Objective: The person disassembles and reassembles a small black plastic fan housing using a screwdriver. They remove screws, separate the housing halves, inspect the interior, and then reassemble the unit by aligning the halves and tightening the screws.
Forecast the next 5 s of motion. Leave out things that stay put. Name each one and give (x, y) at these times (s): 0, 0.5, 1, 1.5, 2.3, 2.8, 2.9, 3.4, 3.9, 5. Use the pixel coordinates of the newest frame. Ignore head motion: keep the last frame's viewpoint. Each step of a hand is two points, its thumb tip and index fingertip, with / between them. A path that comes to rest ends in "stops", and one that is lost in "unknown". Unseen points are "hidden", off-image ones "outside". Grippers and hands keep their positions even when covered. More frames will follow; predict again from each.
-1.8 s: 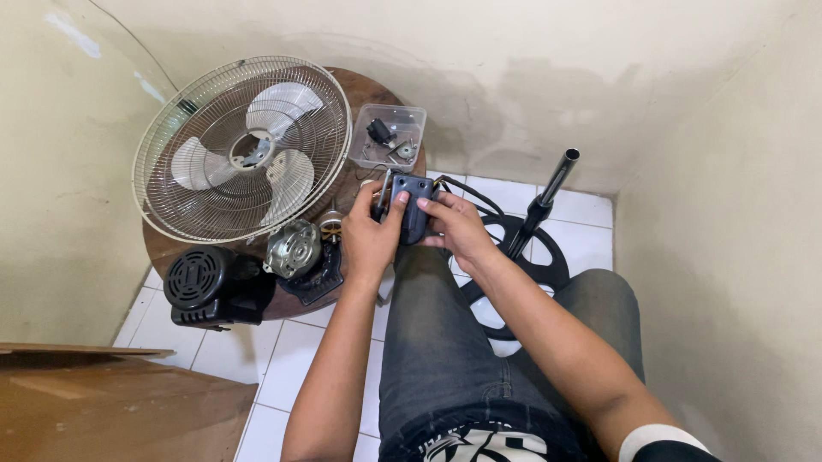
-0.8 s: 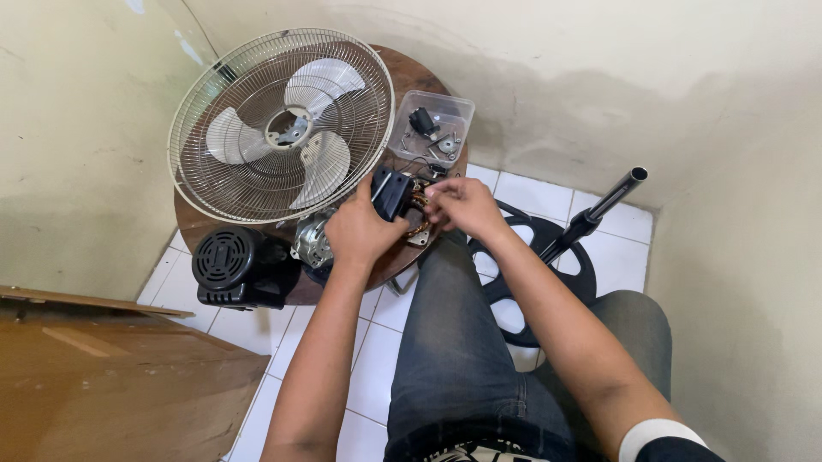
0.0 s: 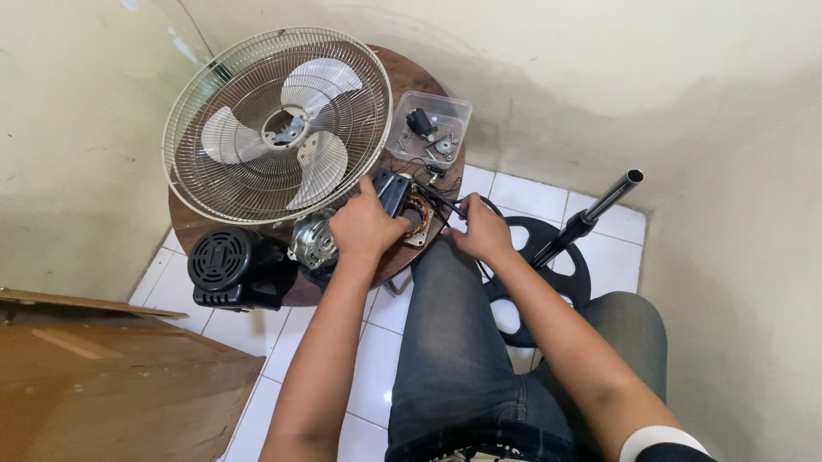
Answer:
small black plastic housing: (392, 193) (386, 185) (391, 177) (388, 171) stops
black-handled screwdriver: (383, 190) (383, 186) hidden hidden (374, 172) (393, 188) (394, 190) (455, 174) (529, 111) (502, 94)
black power cord: (452, 209) (450, 203) (451, 193) (445, 193) (439, 194) (439, 198) (438, 199) (445, 187) stops
left hand: (405, 223)/(366, 186) (406, 210)/(363, 188) (401, 199)/(374, 177) (385, 199)/(384, 172) (387, 196)/(373, 189) (407, 194)/(392, 188) (410, 200)/(393, 185) (473, 184)/(460, 168) (538, 124)/(539, 103) (518, 104)/(515, 82)
right hand: (443, 231)/(462, 204) (445, 207)/(455, 197) (451, 193)/(453, 189) (445, 194)/(450, 190) (435, 199)/(445, 191) (433, 210)/(448, 191) (434, 211)/(450, 191) (515, 177)/(534, 156) (656, 118)/(648, 116) (677, 64)/(656, 82)

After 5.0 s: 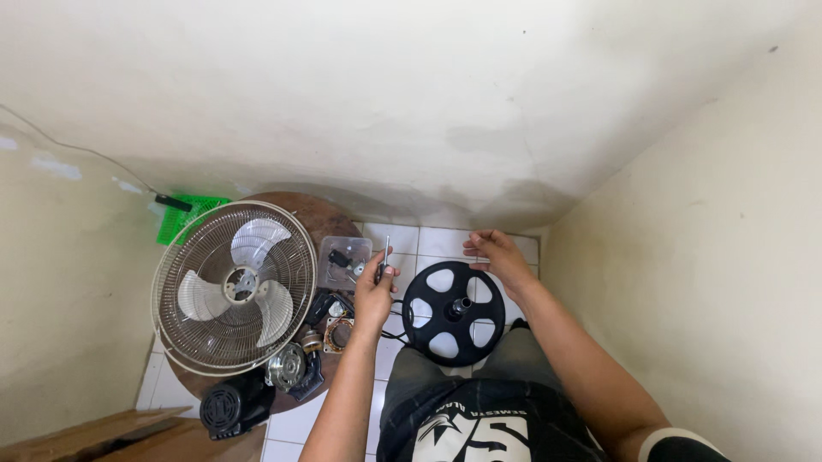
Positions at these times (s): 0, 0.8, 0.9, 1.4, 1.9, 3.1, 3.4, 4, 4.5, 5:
black-handled screwdriver: (383, 262) (401, 302) (395, 302) (382, 297) (415, 281) (418, 335) (419, 330) (415, 284) (413, 265) (408, 259)
left hand: (393, 268)/(390, 249) (415, 306)/(403, 288) (408, 305)/(397, 288) (394, 298)/(383, 282) (424, 276)/(411, 274) (430, 335)/(421, 330) (430, 329)/(422, 323) (424, 277)/(418, 274) (419, 256)/(415, 255) (412, 250)/(406, 248)
right hand: (475, 236)/(472, 237) (468, 213)/(467, 215) (464, 220)/(459, 222) (450, 213)/(445, 220) (458, 204)/(455, 212) (457, 244)/(452, 247) (463, 241)/(458, 245) (445, 210)/(441, 216) (439, 198)/(437, 202) (404, 203)/(402, 206)

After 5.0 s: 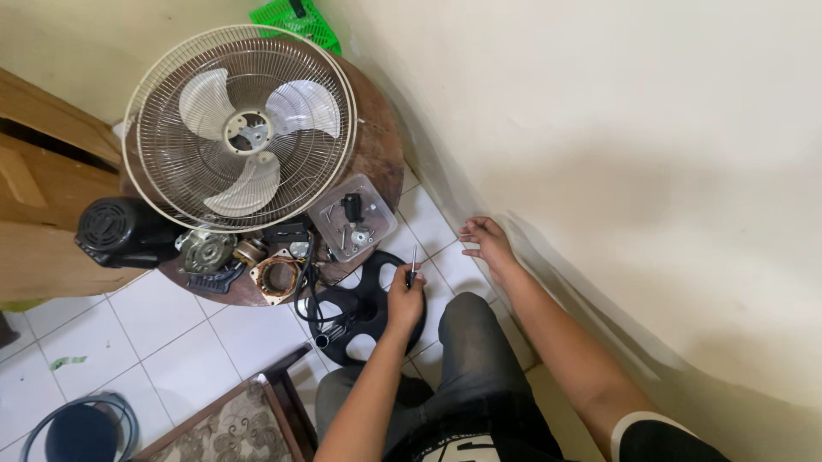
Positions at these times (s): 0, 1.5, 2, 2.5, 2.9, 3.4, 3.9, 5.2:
black-handled screwdriver: (411, 269) (403, 221) (402, 215) (400, 211) (402, 203) (399, 196) (399, 199) (403, 212)
left hand: (423, 266)/(421, 258) (409, 220)/(407, 210) (408, 215)/(405, 208) (406, 209)/(401, 203) (409, 200)/(404, 193) (403, 192)/(397, 182) (403, 198)/(397, 187) (405, 214)/(402, 205)
right hand: (466, 216)/(462, 217) (415, 201)/(415, 195) (415, 197)/(413, 184) (411, 199)/(406, 187) (406, 197)/(400, 183) (405, 192)/(399, 177) (409, 183)/(404, 166) (416, 192)/(417, 192)

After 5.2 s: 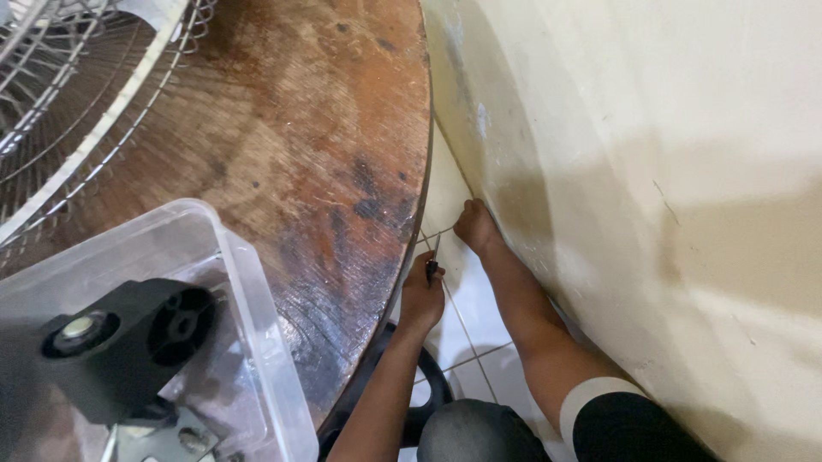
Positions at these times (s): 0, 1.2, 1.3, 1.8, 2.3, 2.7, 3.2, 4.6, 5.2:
black-handled screwdriver: (433, 261) (433, 280) (437, 279) (456, 327) outside hidden hidden hidden hidden
small metal screw: hidden (470, 270) (473, 273) (503, 312) outside hidden hidden hidden hidden
left hand: (436, 266)/(434, 246) (441, 298)/(437, 271) (447, 293)/(445, 267) (481, 335)/(475, 301) outside unknown
right hand: (465, 223)/(467, 222) (473, 254)/(472, 253) (476, 259)/(472, 256) (533, 284)/(491, 268) outside unknown

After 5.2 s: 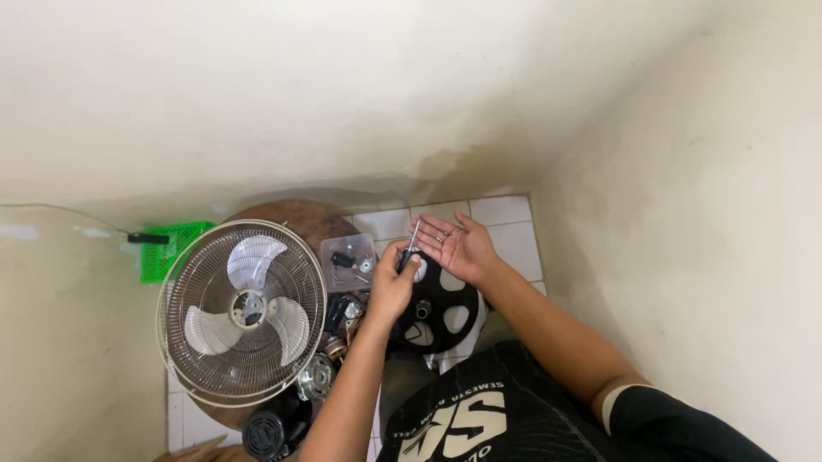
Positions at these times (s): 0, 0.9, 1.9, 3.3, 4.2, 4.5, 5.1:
black-handled screwdriver: (408, 249) (456, 242) (444, 237) (401, 296) (470, 266) (466, 266) (428, 293)
small metal screw: (441, 237) (529, 245) (473, 230) (486, 287) (509, 287) (507, 290) (453, 302)
black fan stand with round base and pole: (428, 303) (428, 303) (428, 303) (428, 303) (457, 294) stops
left hand: (416, 257)/(413, 245) (467, 250)/(464, 238) (454, 243)/(451, 234) (414, 298)/(405, 289) (479, 272)/(471, 262) (478, 275)/(471, 259) (440, 297)/(437, 287)
right hand: (456, 208)/(419, 216) (538, 221)/(508, 221) (488, 211)/(461, 210) (496, 269)/(477, 269) (521, 269)/(497, 267) (517, 273)/(494, 271) (453, 285)/(439, 282)

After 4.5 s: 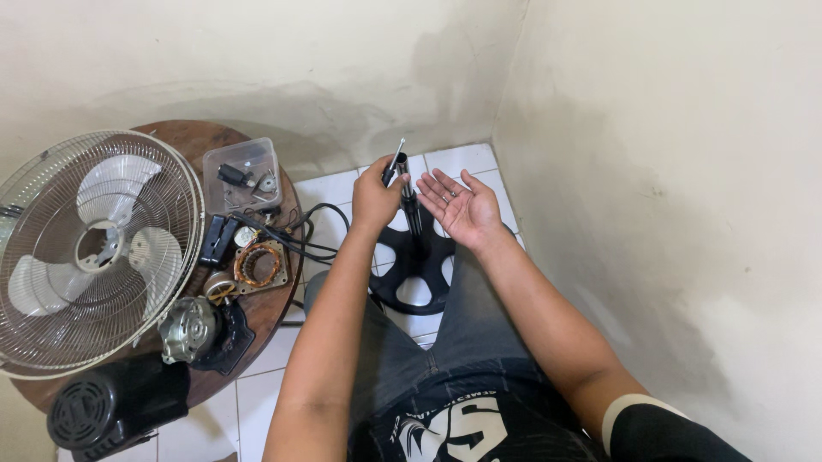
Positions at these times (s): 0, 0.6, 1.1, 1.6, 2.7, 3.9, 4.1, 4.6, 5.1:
small black plastic housing: (218, 240) (218, 240) (218, 240) (218, 240) (228, 233) (230, 228) (232, 223) (237, 217) (240, 215)
black-handled screwdriver: (393, 164) (341, 200) (284, 221) (239, 246) (241, 242) (213, 246) (203, 243) (220, 243) (249, 229)
small metal screw: (452, 194) (382, 220) (321, 223) (306, 219) hidden hidden hidden hidden hidden
left hand: (409, 174)/(398, 155) (358, 205)/(354, 193) (297, 222)/(295, 214) (252, 243)/(247, 239) (242, 258)/(227, 242) (220, 247)/(210, 240) (219, 243)/(206, 236) (228, 244)/(218, 245) (255, 244)/(229, 218)
right hand: (461, 167)/(431, 169) (380, 196)/(361, 192) (315, 206)/(293, 208) (292, 203)/(273, 212) (257, 232)/(218, 218) (267, 225)/(239, 203) (280, 213)/(244, 197) (282, 211)/(252, 195) (281, 211)/(251, 196)

